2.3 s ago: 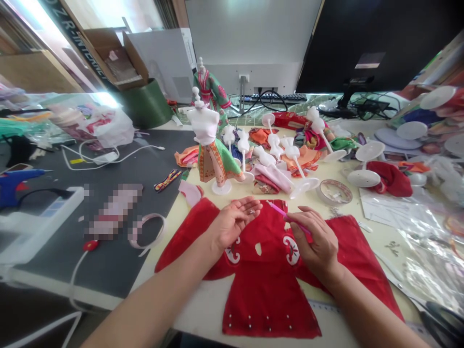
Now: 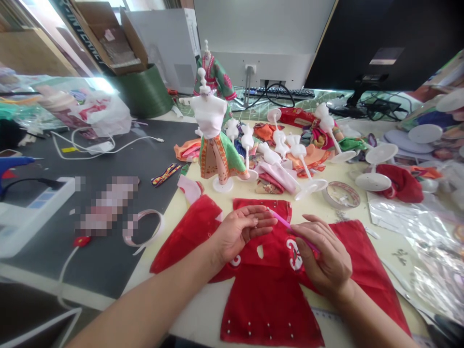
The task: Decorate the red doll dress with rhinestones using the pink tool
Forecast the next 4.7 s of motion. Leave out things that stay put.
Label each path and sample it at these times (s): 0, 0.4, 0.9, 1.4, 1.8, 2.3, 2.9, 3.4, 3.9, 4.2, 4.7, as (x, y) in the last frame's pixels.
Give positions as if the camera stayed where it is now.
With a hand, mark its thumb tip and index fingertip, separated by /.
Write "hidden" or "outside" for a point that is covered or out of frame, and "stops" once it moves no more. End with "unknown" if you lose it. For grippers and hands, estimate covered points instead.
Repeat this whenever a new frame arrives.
pink rhinestone picker pen: (291, 227) (290, 228) (290, 229) (290, 230) (288, 239) (289, 236) (289, 237) (289, 238) (290, 237) (296, 231) (285, 213)
left hand: (261, 221)/(266, 210) (260, 223)/(264, 208) (259, 223)/(263, 206) (256, 228)/(258, 202) (265, 225)/(257, 195) (267, 227)/(260, 195) (267, 227)/(260, 196) (266, 227)/(260, 197) (266, 226)/(260, 198) (259, 224)/(259, 201) (246, 207)/(251, 204)
right hand: (300, 240)/(290, 230) (299, 241)/(289, 231) (299, 241)/(290, 233) (300, 244)/(291, 234) (297, 249)/(289, 243) (299, 244)/(292, 240) (299, 246)/(292, 242) (299, 247)/(291, 243) (301, 247)/(292, 242) (303, 239)/(297, 234) (292, 219)/(288, 214)

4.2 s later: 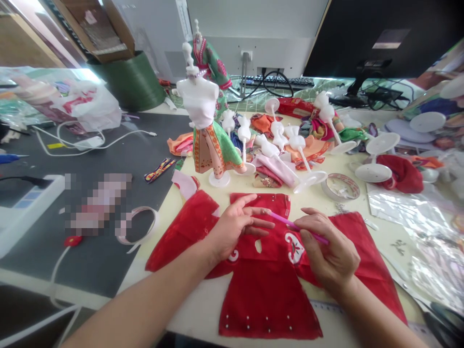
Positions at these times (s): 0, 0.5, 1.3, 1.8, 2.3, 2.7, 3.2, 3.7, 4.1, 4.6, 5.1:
pink rhinestone picker pen: (294, 225) (283, 207) (277, 207) (279, 207) (280, 207) (279, 208) (280, 207) (287, 206) (291, 206) (292, 206) (296, 207)
left hand: (257, 219)/(256, 195) (243, 202)/(248, 199) (252, 211)/(255, 208) (253, 212)/(254, 207) (255, 213)/(255, 206) (256, 212)/(255, 206) (258, 213)/(256, 204) (263, 214)/(258, 200) (263, 213)/(256, 195) (263, 211)/(257, 195) (248, 194)/(252, 193)
right hand: (301, 233)/(296, 228) (290, 212)/(286, 208) (283, 211)/(279, 208) (285, 211)/(281, 208) (286, 211)/(282, 208) (285, 212)/(281, 209) (286, 213)/(282, 209) (293, 211)/(289, 206) (296, 211)/(291, 206) (298, 211)/(293, 206) (301, 212)/(297, 206)

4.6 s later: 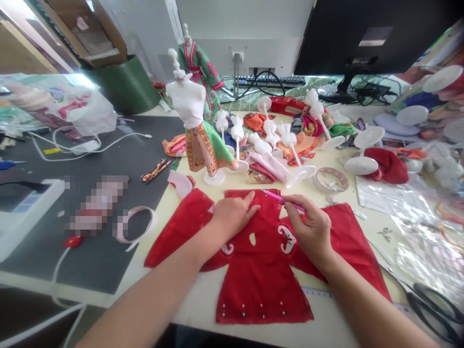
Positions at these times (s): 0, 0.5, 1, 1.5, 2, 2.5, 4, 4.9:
pink rhinestone picker pen: (283, 199) (286, 200) (286, 202) (279, 206) (276, 217) (267, 224) (267, 216) (253, 209)
left hand: (257, 206)/(251, 191) (241, 190)/(245, 189) (241, 211)/(245, 192) (245, 205)/(249, 193) (242, 201)/(249, 194) (244, 201)/(252, 196) (224, 182)/(226, 184) (229, 195)/(231, 195)
right hand: (288, 204)/(283, 200) (291, 204)/(287, 199) (291, 207)/(287, 203) (286, 215)/(280, 209) (281, 224)/(274, 219) (275, 230)/(265, 226) (274, 223)/(266, 218) (258, 217)/(249, 213)

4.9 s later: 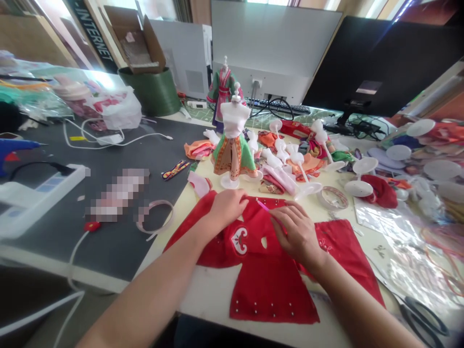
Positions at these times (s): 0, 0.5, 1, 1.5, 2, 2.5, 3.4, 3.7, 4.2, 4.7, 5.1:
left hand: (245, 199)/(246, 200) (241, 193)/(242, 196) (248, 203)/(249, 200) (248, 203)/(251, 198) (249, 204)/(254, 199) (250, 204)/(255, 200) (250, 204)/(255, 200) (251, 204)/(255, 200) (251, 204)/(255, 201) stops

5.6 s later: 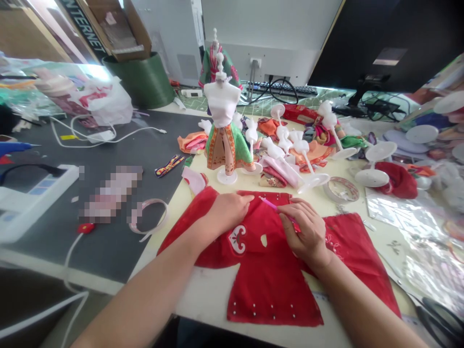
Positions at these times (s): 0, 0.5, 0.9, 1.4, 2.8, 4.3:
left hand: (247, 202)/(253, 198) (249, 200)/(254, 198) (250, 199)/(254, 197) (250, 199)/(255, 199) (251, 195)/(252, 199) (254, 193)/(252, 196)

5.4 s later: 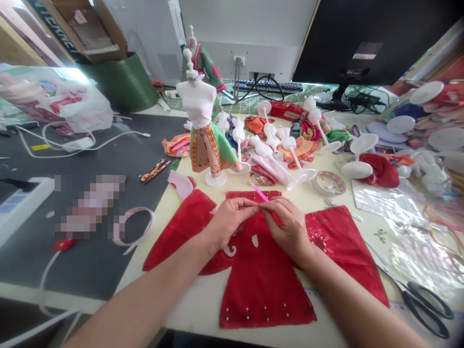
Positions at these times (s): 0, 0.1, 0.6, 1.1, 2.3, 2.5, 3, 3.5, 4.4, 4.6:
left hand: (262, 207)/(260, 209) (262, 208)/(259, 209) (261, 208)/(259, 210) (261, 209)/(259, 210) (258, 213)/(258, 215) (256, 209)/(256, 211) (260, 205)/(259, 209) (262, 208)/(261, 210) (248, 197)/(245, 199) (242, 193)/(240, 195)
right hand: (265, 210)/(257, 207) (265, 211)/(257, 208) (262, 211)/(256, 207) (264, 212)/(257, 209) (266, 212)/(262, 215) (271, 208)/(267, 212) (266, 210)/(262, 214) (264, 210)/(264, 214) (270, 211)/(262, 204) (270, 215)/(263, 204)

